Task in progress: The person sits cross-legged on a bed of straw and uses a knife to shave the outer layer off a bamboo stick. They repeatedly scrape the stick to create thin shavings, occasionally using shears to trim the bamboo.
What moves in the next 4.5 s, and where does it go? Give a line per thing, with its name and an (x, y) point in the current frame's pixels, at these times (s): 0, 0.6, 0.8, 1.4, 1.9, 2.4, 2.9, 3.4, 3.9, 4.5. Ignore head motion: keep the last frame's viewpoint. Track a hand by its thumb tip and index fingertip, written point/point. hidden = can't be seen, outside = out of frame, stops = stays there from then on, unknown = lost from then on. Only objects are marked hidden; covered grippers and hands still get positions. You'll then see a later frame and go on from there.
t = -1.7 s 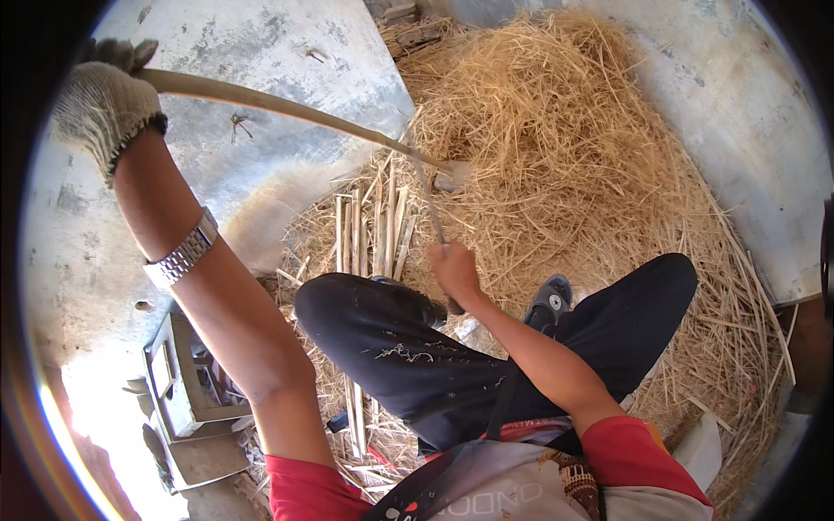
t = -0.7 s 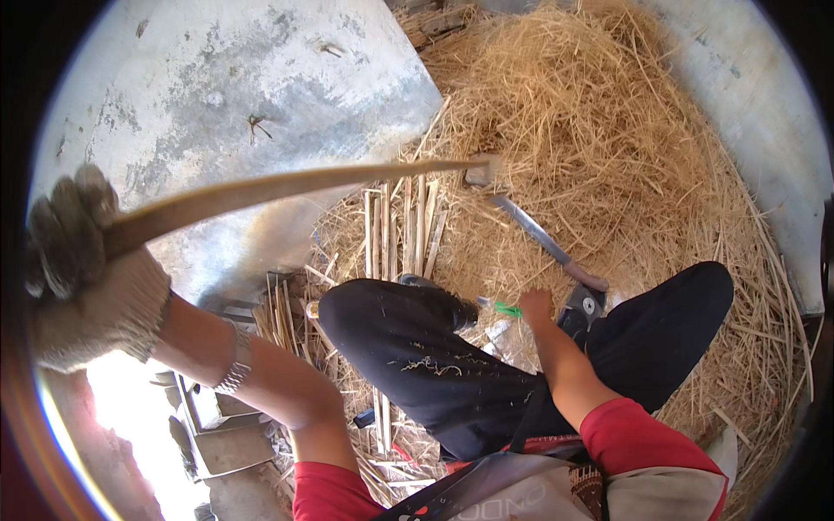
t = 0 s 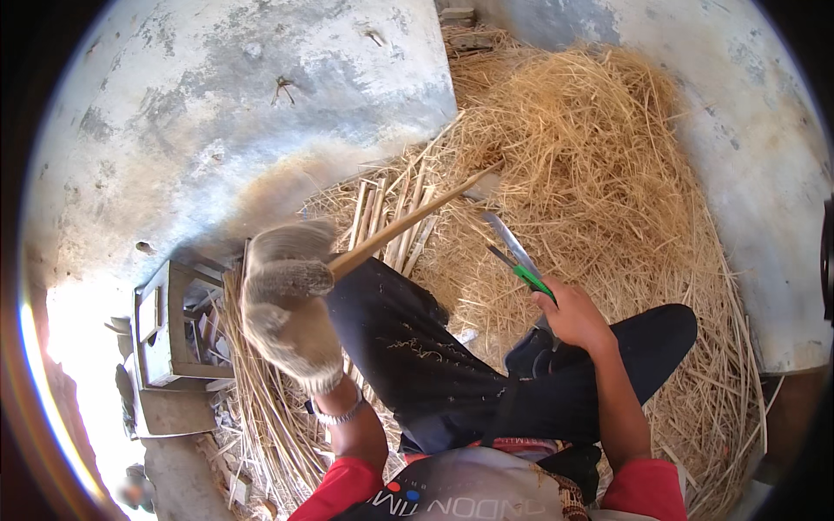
long bamboo strip: (407, 223) (407, 279) (421, 284) (425, 286) (448, 284) (414, 283) (450, 284) (469, 278) (493, 272) (472, 285)
green-handled knife: (520, 271) (438, 326) (416, 363) (441, 324) (417, 392) (460, 296) (427, 398) (455, 396) (554, 300) (452, 356)
left hand: (275, 284)/(293, 273) (371, 352)/(329, 325) (387, 373)/(340, 344) (358, 379)/(349, 360) (371, 378)/(368, 375) (340, 362)/(339, 362) (411, 384)/(378, 362) (413, 403)/(398, 380) (460, 400)/(438, 397) (418, 397)/(408, 380)
right hand: (536, 297)/(540, 291) (450, 356)/(461, 341) (435, 386)/(452, 372) (446, 342)/(467, 341) (433, 421)/(447, 399) (472, 324)/(484, 310) (449, 415)/(481, 406) (467, 425)/(500, 420) (552, 313)/(558, 303) (465, 374)/(487, 369)

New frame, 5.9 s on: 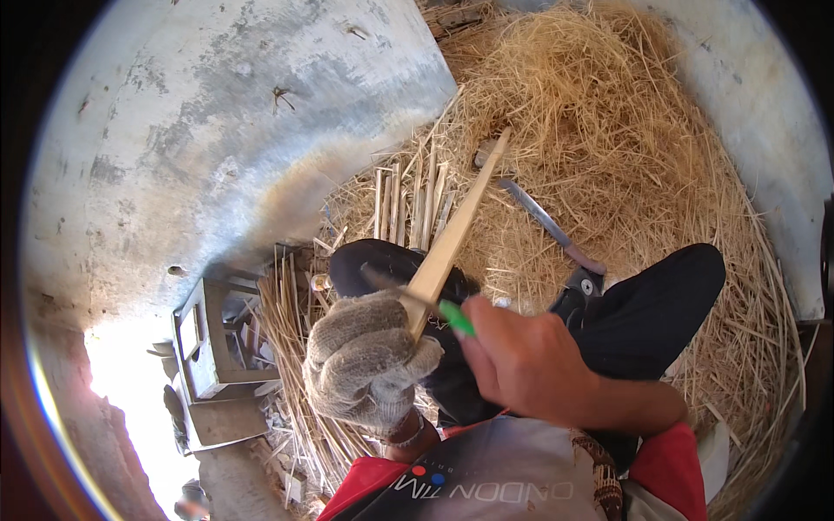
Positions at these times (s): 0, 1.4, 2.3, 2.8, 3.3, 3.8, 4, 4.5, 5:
long bamboo strip: (456, 231) (445, 241) (470, 257) (458, 252) (463, 257) (483, 250) stops
green-handled knife: (446, 310) (432, 336) (474, 341) (529, 276) (457, 364) (479, 346) (478, 347) (517, 313) (540, 255)
left hand: (451, 351)/(399, 334) (427, 361)/(398, 337) (445, 363)/(430, 341) (439, 363)/(415, 345) (435, 374)/(413, 347) (449, 356)/(427, 330) (456, 367)/(438, 341) (453, 380)/(437, 347) (466, 363)/(440, 343)
right hand: (465, 339)/(475, 326) (449, 373)/(474, 360) (485, 374)/(505, 356) (525, 304)/(532, 291) (470, 396)/(494, 386) (488, 378)/(514, 371) (490, 381)/(516, 373) (520, 337)/(530, 324) (540, 273)/(549, 269)

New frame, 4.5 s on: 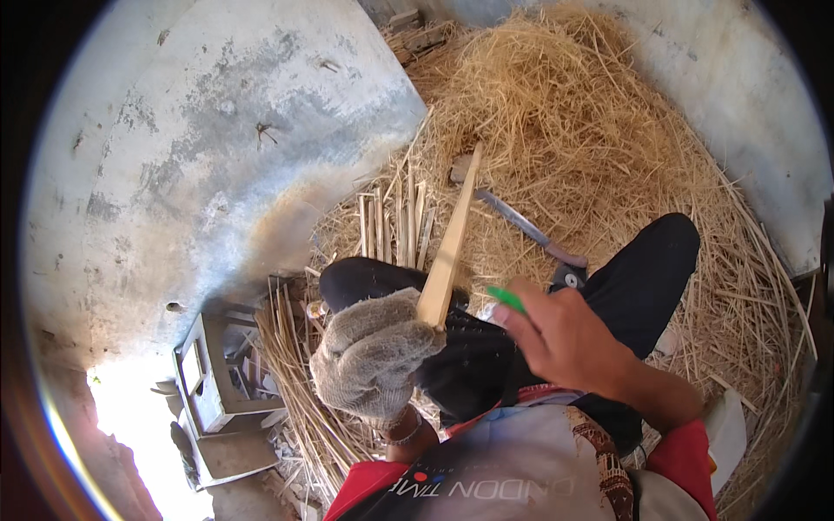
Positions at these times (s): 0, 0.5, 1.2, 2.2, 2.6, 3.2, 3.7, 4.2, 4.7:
long bamboo strip: (453, 234) (453, 234) (437, 230) (415, 226) (413, 225) (417, 231) (400, 220) (410, 221) (378, 283)
green-handled knife: (494, 293) (514, 246) (437, 290) (420, 265) (476, 221) (419, 291) (413, 256) (401, 266) (403, 317)
left hand: (439, 353)/(419, 321) (448, 334)/(422, 317) (424, 323)/(393, 320) (382, 310)/(353, 308) (368, 307)/(340, 302) (368, 320)/(341, 318) (355, 309)/(331, 308) (360, 302)/(335, 303) (319, 382)/(295, 385)
right hand: (499, 314)/(508, 303) (516, 262)/(524, 258) (450, 313)/(465, 306) (428, 280)/(447, 280) (467, 241)/(481, 241) (438, 300)/(454, 293) (429, 272)/(443, 270) (413, 290)/(424, 283) (422, 340)/(432, 323)

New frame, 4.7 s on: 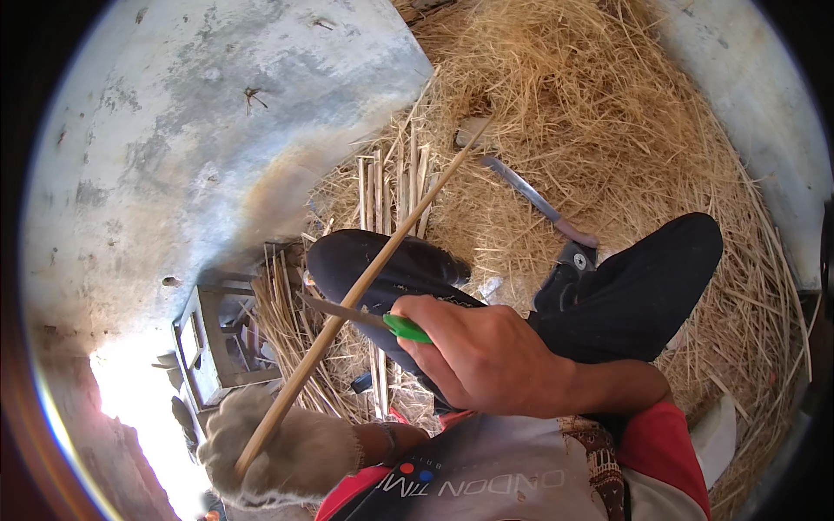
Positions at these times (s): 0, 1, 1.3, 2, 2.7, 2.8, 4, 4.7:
long bamboo strip: (361, 287) (400, 250) (387, 244) (381, 241) (361, 233) (364, 233) (359, 242) (374, 236)
green-handled knife: (391, 323) (450, 229) (441, 227) (451, 214) (378, 254) (368, 271) (461, 199) (444, 219)
left hand: (294, 404)/(270, 403) (361, 367)/(342, 366) (321, 346)/(318, 348) (297, 356)/(291, 341) (260, 335)/(270, 316) (260, 336)/(270, 317) (296, 341)/(293, 321) (332, 345)/(332, 315)
right hand: (411, 351)/(424, 331) (452, 250)/(466, 249) (435, 251)/(452, 248) (450, 229)/(463, 225) (398, 264)/(411, 260) (396, 269)/(409, 264) (452, 218)/(460, 209) (446, 246)/(457, 239)

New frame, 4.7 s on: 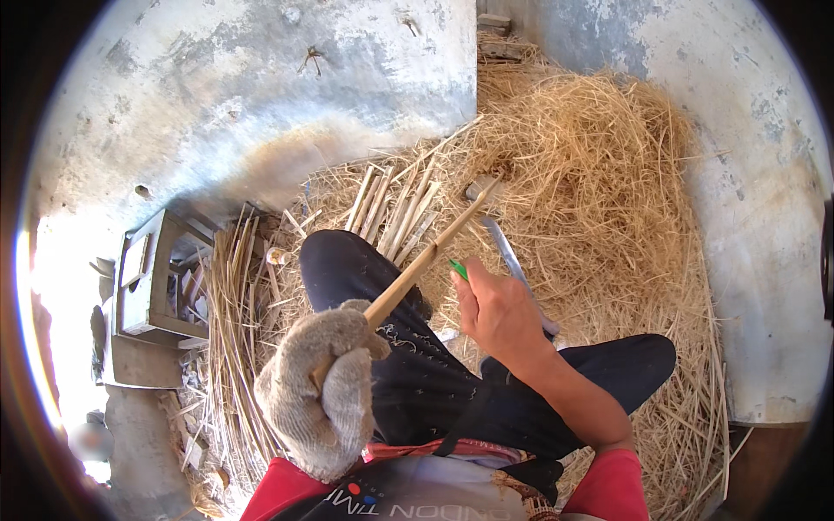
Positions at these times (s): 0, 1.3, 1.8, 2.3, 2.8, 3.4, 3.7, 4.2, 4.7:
long bamboo strip: (420, 264) (415, 259) (415, 249) (424, 269) (426, 263) (442, 254) (441, 248) (407, 245) (369, 332)
green-handled knife: (455, 266) (477, 234) (501, 240) (411, 342) (453, 277) (470, 250) (466, 239) (465, 224) (449, 283)
left hand: (343, 356)/(340, 322) (351, 367)/(341, 333) (356, 383)/(344, 346) (358, 412)/(375, 385) (350, 411)/(371, 370) (364, 386)/(369, 347) (354, 353)/(348, 319) (312, 295)/(303, 282) (170, 398)/(199, 375)
right hand: (447, 291)/(459, 288) (468, 256)/(478, 250) (498, 247)/(503, 250) (424, 353)/(440, 346) (450, 296)/(460, 293) (460, 262)/(469, 260) (458, 252)/(465, 250) (467, 233)/(475, 233) (443, 298)/(454, 295)

